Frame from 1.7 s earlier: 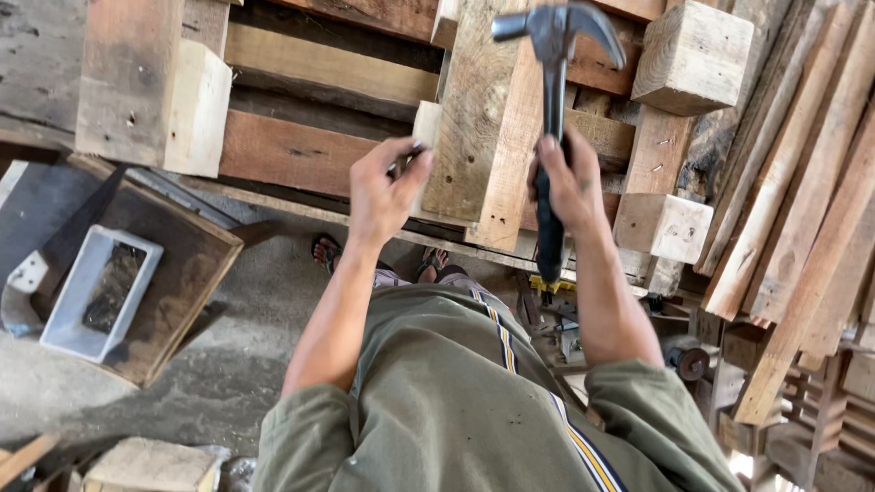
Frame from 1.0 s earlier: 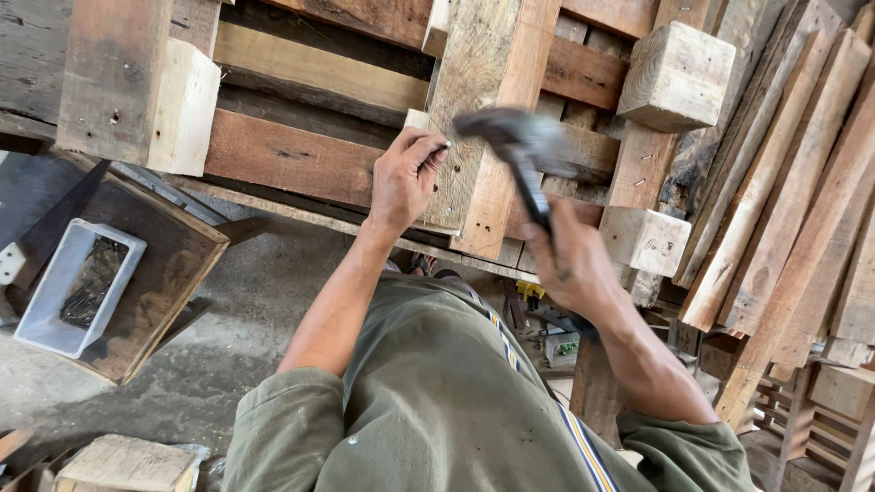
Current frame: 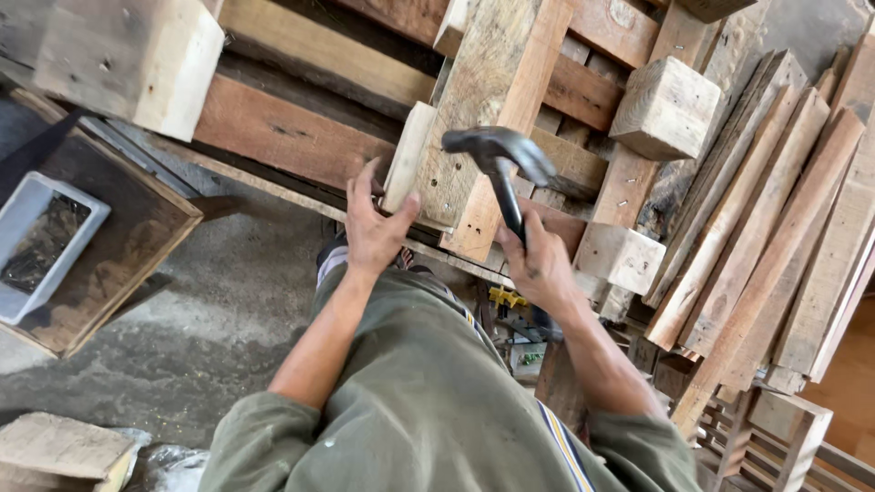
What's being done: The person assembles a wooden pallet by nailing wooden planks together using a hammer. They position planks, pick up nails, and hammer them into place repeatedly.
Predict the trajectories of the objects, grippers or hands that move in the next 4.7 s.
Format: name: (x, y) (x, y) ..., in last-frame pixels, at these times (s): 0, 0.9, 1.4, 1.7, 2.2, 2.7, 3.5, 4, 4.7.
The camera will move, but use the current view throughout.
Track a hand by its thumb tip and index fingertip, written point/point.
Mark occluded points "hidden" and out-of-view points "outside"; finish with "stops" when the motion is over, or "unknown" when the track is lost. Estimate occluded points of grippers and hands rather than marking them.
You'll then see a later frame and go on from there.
claw hammer with black grip: (511, 213) (559, 214) (506, 217) (755, 297) (761, 280) (644, 196) (475, 214) (461, 200) (502, 52)
handful of nails: hidden hidden hidden hidden hidden (369, 221) (369, 32) outside outside
left hand: (417, 197)/(376, 158) (411, 202)/(387, 174) (416, 201)/(392, 175) (409, 203)/(388, 176) (412, 202)/(390, 177) (389, 206)/(375, 186) (365, 10)/(366, 9) outside outside
right hand: (513, 232)/(518, 219) (517, 231)/(524, 230) (502, 234)/(513, 229) (704, 296)/(677, 257) (632, 259)/(615, 241) (549, 229)/(548, 226) (470, 221)/(463, 228) (451, 210)/(447, 220) (497, 60)/(503, 62)

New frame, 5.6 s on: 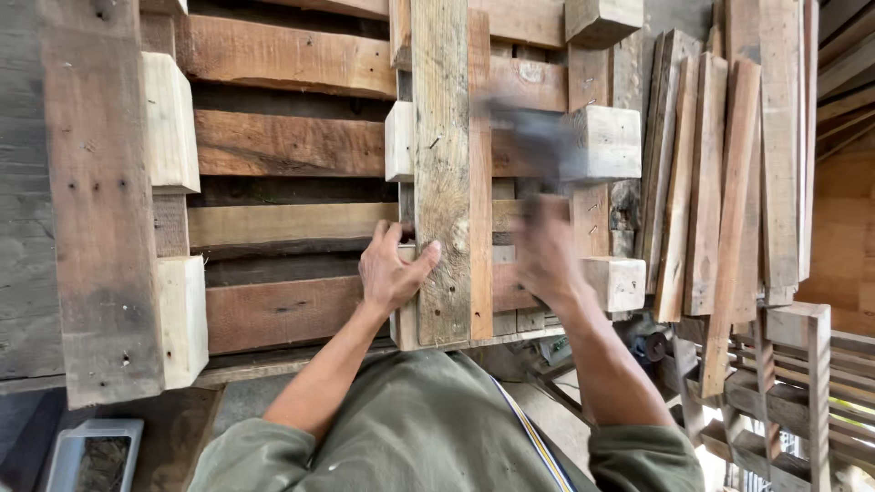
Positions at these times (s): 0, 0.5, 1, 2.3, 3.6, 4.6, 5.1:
claw hammer with black grip: (536, 184) (510, 193) (500, 205) (486, 216) (526, 39) (525, 33) (487, 35)
handful of nails: hidden hidden hidden (332, 141) outside hidden hidden
left hand: (438, 244)/(412, 233) (433, 242)/(405, 222) (430, 248)/(396, 224) (341, 140)/(335, 126) outside (461, 93)/(432, 45) (453, 90)/(427, 41)
right hand: (515, 207)/(522, 208) (499, 221)/(511, 216) (504, 213)/(512, 211) (480, 224)/(491, 231) (520, 30)/(520, 51) (524, 22)/(520, 47) (497, 29)/(498, 34)

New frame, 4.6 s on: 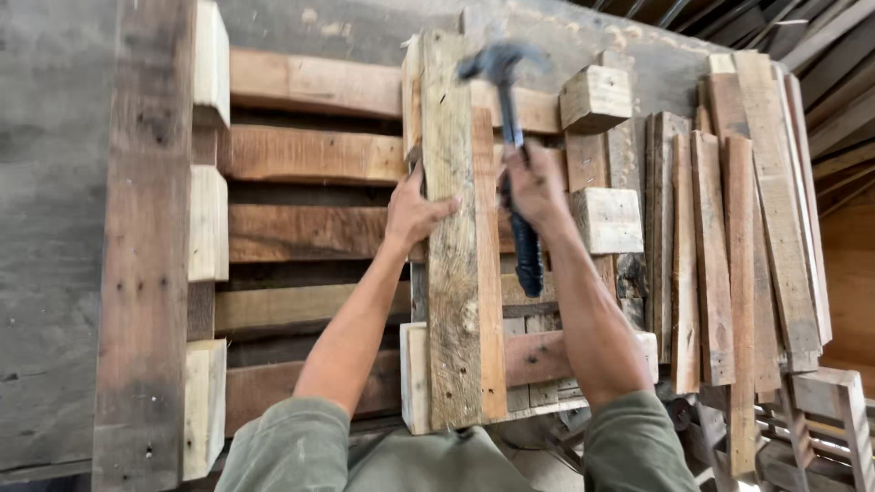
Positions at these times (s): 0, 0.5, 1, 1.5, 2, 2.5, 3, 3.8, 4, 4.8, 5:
claw hammer with black grip: (514, 148) (481, 152) (505, 145) (493, 149) (525, 297) (542, 354) stops
light reddish plank with two nail holes: (488, 257) (488, 257) (488, 257) (488, 257) (488, 257) (488, 257) (478, 264) (500, 268) (494, 285) (537, 304) (485, 291)
left hand: (462, 203)/(432, 162) (455, 199)/(428, 158) (462, 200)/(431, 155) (460, 202)/(428, 164) (455, 201)/(431, 169) (513, 453)/(511, 403) (533, 437)/(520, 392) (532, 412)/(523, 413) (505, 425)/(445, 413) (550, 443)/(507, 437) (518, 444)/(464, 446)
right hand: (511, 147)/(511, 163) (488, 154)/(490, 155) (498, 153)/(507, 161) (494, 152)/(509, 154) (511, 302)/(511, 310) (549, 360)/(568, 344) (643, 353)/(659, 336) (639, 366)/(639, 344) (643, 361)/(639, 346) (591, 337)/(587, 326) (611, 341)/(608, 330)

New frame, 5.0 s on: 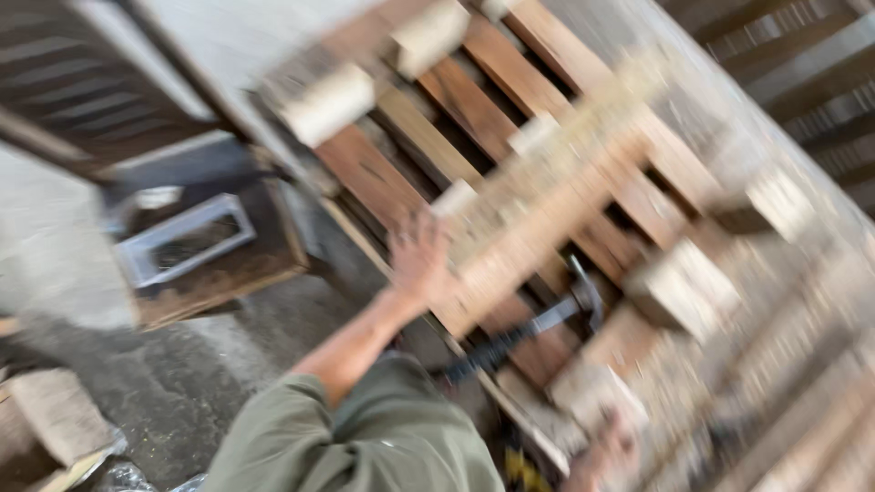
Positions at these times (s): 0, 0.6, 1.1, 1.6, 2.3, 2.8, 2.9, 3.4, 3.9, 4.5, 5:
claw hammer with black grip: (526, 331) (556, 353) (572, 331) (595, 330) (627, 328) stops
light reddish plank with two nail holes: (550, 230) (597, 239) (579, 231) (610, 286) (726, 291) (688, 325) (674, 334) (689, 336) (655, 342) (645, 347) (686, 342)
left hand: (464, 293)/(447, 216) (497, 348)/(507, 313) (506, 355)/(496, 308) (525, 408)/(523, 341) (651, 408)/(651, 374) (657, 426)/(668, 389) (646, 425)/(665, 401) (646, 420)/(665, 410) (631, 420)/(649, 411) (635, 414)/(653, 417) (640, 439)/(654, 418)
right hand: (599, 392)/(606, 391) (519, 377)/(549, 363) (538, 351)/(572, 342) (558, 351)/(586, 335) (669, 397)/(703, 391) (692, 439)/(706, 416) (677, 443)/(696, 422) (661, 442)/(693, 428) (683, 461)/(687, 440) (652, 456)/(656, 442) (713, 437)/(709, 422)

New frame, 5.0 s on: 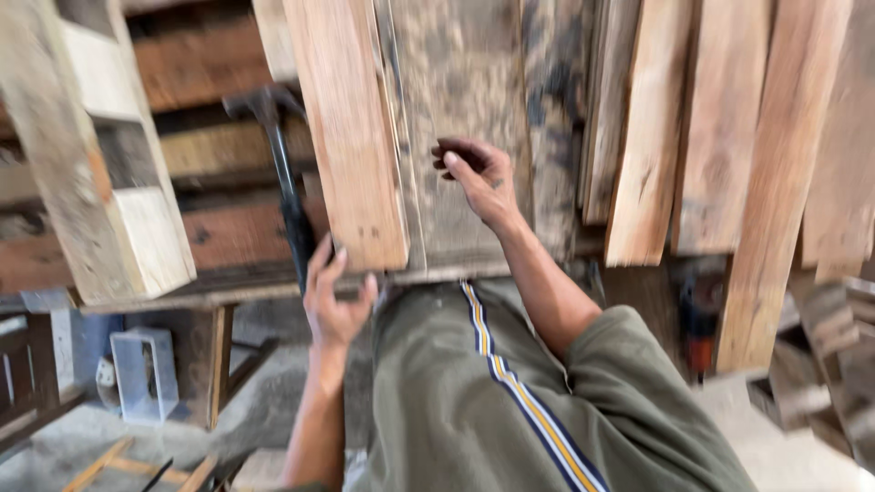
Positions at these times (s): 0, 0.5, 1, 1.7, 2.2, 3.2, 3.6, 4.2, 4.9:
light reddish plank with two nail holes: (342, 96) (302, 22) (301, 7) (309, 34) (119, 133) (115, 94) (133, 116) (236, 266) (368, 242)
left hand: (367, 268)/(342, 251) (366, 277)/(335, 268) (367, 278)/(335, 271) (396, 251)/(312, 261) (223, 324)/(131, 340) (130, 295)/(90, 286) (133, 307)/(120, 297) (263, 372)/(257, 363) (352, 339)/(345, 317)
right hand: (447, 148)/(440, 133) outside outside outside outside outside outside (243, 128)/(253, 46) (398, 285)/(426, 212)

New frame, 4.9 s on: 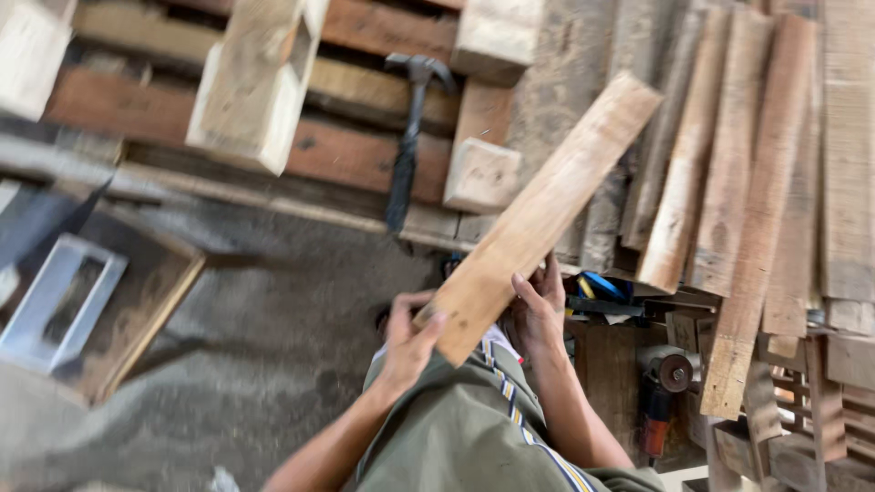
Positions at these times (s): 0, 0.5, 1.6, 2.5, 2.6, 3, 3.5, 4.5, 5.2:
light reddish plank with two nail holes: (544, 219) (588, 195) (631, 184) (632, 178) (650, 155) (658, 140) stops
brown plank with knot and grey end: (731, 150) (731, 150) (747, 207) (770, 194) (780, 167) (591, 50) (515, 98) (527, 50) (530, 47)
left hand: (441, 316)/(432, 301) (538, 303)/(526, 287) (660, 253)/(649, 222) (647, 248)/(644, 222) (643, 245)/(641, 221) (516, 190)/(499, 164) (479, 189)/(478, 154) (475, 211)/(476, 183) (475, 208)/(481, 175)
right hand: (518, 275)/(549, 236) (588, 280)/(601, 259) (706, 285)/(735, 269) (747, 271)/(738, 269) (744, 266)/(738, 258) (572, 171)/(565, 173) (503, 167)/(527, 147) outside outside

